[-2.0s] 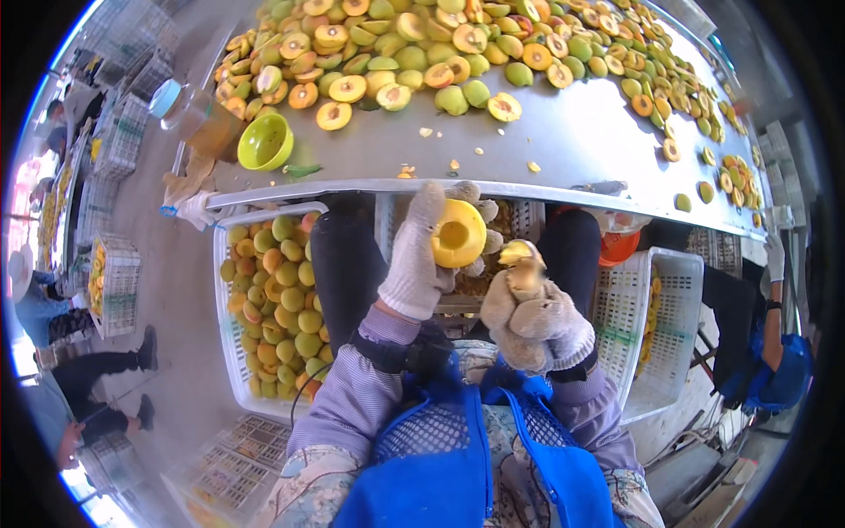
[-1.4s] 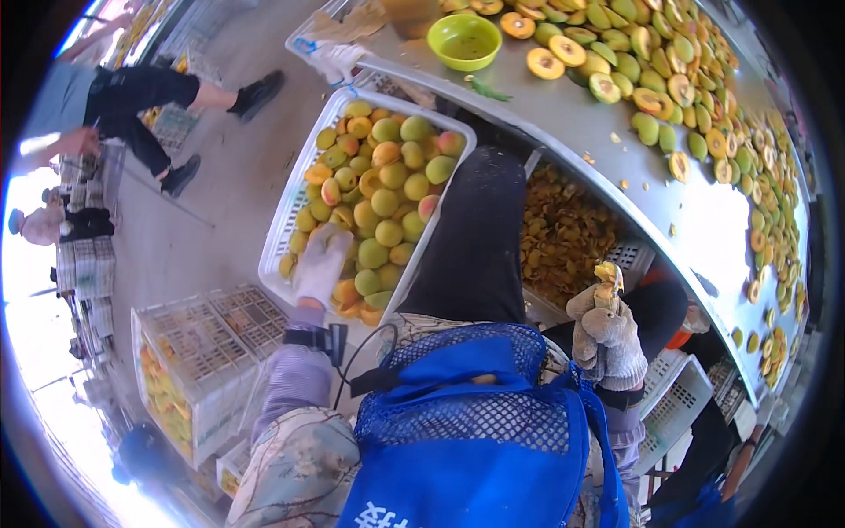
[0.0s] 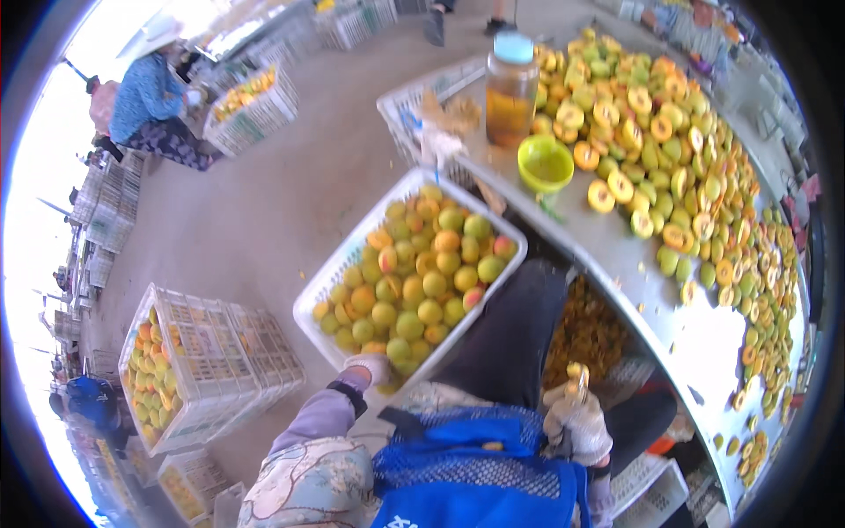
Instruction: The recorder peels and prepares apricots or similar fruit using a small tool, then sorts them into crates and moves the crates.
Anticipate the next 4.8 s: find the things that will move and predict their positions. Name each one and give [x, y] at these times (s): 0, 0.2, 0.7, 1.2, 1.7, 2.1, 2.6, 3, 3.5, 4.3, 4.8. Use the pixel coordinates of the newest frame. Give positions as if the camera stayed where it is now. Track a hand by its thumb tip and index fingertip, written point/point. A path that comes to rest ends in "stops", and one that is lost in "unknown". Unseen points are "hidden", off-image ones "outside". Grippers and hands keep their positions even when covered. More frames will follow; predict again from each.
small pitting tool with loop blade: [577, 385] [582, 389] [601, 392] [679, 355] [652, 350] [650, 351] [652, 343] [654, 343] [651, 335] [664, 353] [664, 353]
left hand: [391, 375]/[387, 364] [465, 320]/[466, 306] [628, 372]/[628, 357] [627, 216]/[635, 167] [671, 226]/[678, 181] [740, 310]/[745, 283] [636, 250]/[647, 202] [678, 311]/[691, 278] [619, 289]/[624, 269] [615, 280]/[617, 265] [610, 278]/[612, 262]
right hand: [559, 404]/[553, 404] [560, 406]/[558, 415] [587, 395]/[594, 384] [677, 363]/[692, 361] [655, 357]/[672, 345] [649, 353]/[667, 342] [647, 355]/[665, 344] [651, 349]/[664, 347] [658, 339]/[658, 327] [698, 326]/[703, 313] [741, 377]/[745, 376]

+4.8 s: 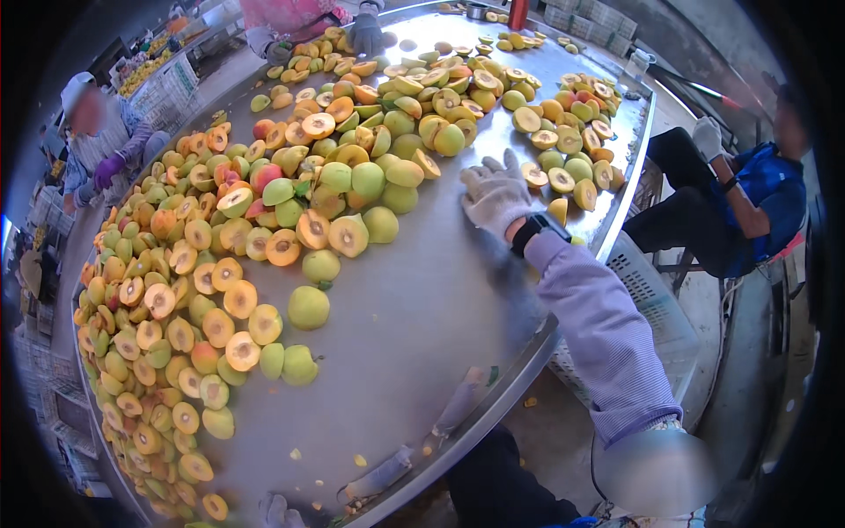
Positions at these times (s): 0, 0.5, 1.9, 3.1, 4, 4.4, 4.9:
left hand: [294, 516]/[279, 501] [297, 514]/[284, 499] [306, 505]/[292, 493] [328, 509]/[315, 497] [317, 500]/[306, 494] [321, 497]/[311, 487] [323, 496]/[322, 494]
right hand: [459, 199]/[460, 180] [291, 368]/[277, 351] [346, 358]/[333, 322] [168, 478]/[154, 456] [183, 453]/[172, 430] [242, 468]/[238, 443] [226, 509]/[206, 496]

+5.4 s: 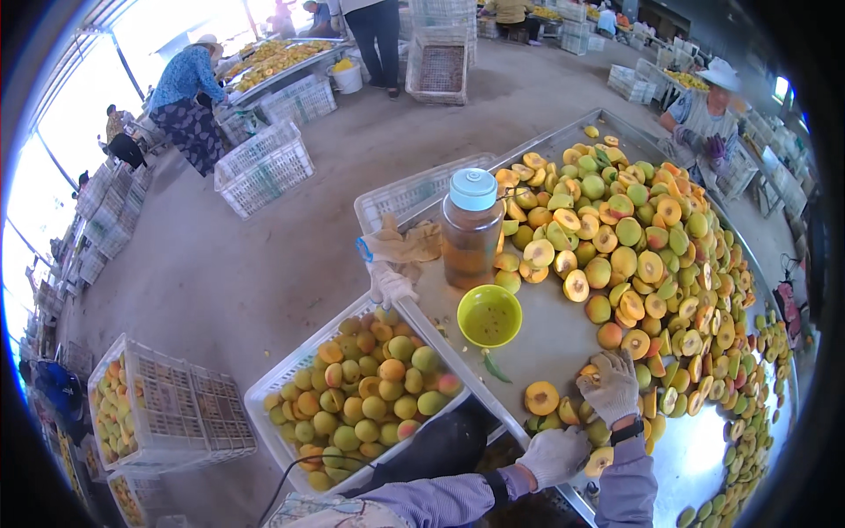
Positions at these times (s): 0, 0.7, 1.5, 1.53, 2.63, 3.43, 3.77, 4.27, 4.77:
small pitting tool with loop blade: [588, 497] [588, 497] [588, 495] [590, 495] outside outside outside outside outside
yellow peach half: [599, 461] [599, 461] [582, 472] [582, 469] [549, 502] outside outside [530, 520] outside
left hand: [582, 454]/[578, 447] [584, 444]/[583, 430] [575, 472]/[607, 458] [573, 472]/[603, 457] [550, 500]/[571, 468] outside outside/[584, 525] [515, 498]/[560, 478] [551, 526]/[564, 515]
right hand: [583, 381]/[595, 361] [612, 504]/[622, 494] [599, 500]/[602, 495] [598, 501]/[601, 496] outside outside outside outside outside

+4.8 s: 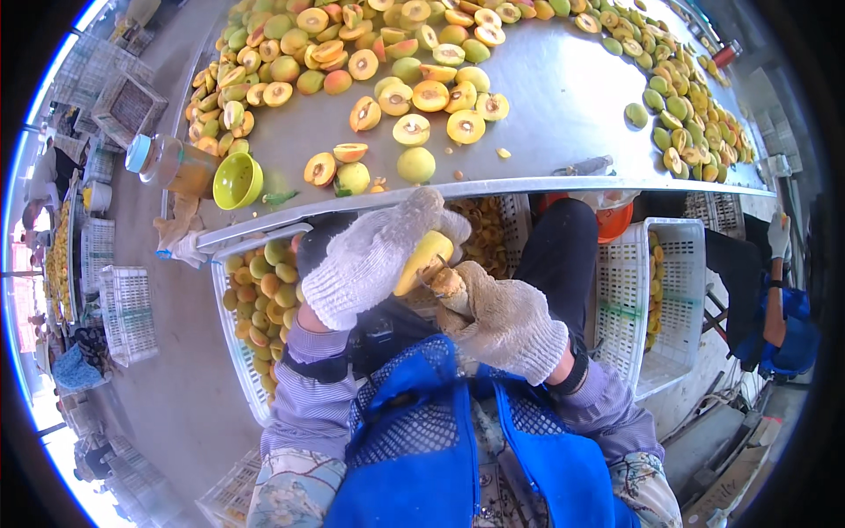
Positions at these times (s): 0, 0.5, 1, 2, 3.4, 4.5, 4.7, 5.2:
small pitting tool with loop blade: [448, 285] [444, 293] [454, 296] [473, 296] [464, 278] [449, 280] [453, 280] [450, 263]
yellow peach half: [424, 261] [424, 272] [456, 258] [483, 262] hidden hidden hidden hidden
orange peach half with red blush: [319, 169] [319, 169] [319, 169] [319, 169] [319, 169] [423, 230] [445, 214] [427, 234]
left hand: [429, 232]/[443, 212] [426, 209]/[468, 221] [453, 229]/[446, 214] [498, 223]/[487, 219] [297, 252]/[283, 235] [439, 228]/[418, 178] [454, 211]/[442, 172] [382, 194]/[427, 179]
right hand: [444, 313]/[455, 284] [435, 324]/[443, 304] [446, 334]/[445, 339] [475, 320]/[455, 345] [462, 311]/[456, 315] [429, 299]/[447, 280] [434, 300]/[453, 276] [433, 292]/[448, 270]

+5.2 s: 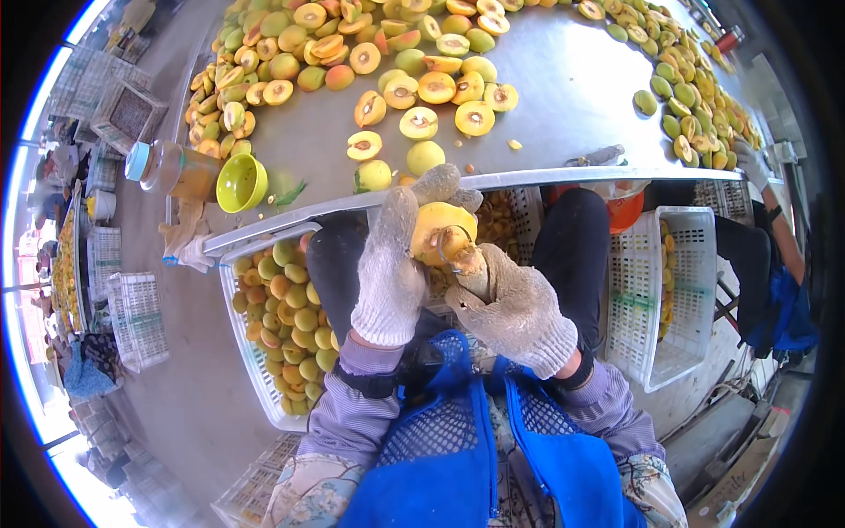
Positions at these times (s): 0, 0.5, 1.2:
small pitting tool with loop blade: [466, 261] [499, 238] [461, 275]
orange peach half with red blush: [442, 232] [453, 230] [428, 254]
left hand: [394, 193]/[440, 176] [428, 220]/[435, 180] [387, 235]/[419, 195]
right hand: [449, 292]/[464, 269] [462, 283]/[464, 261] [445, 309]/[460, 278]

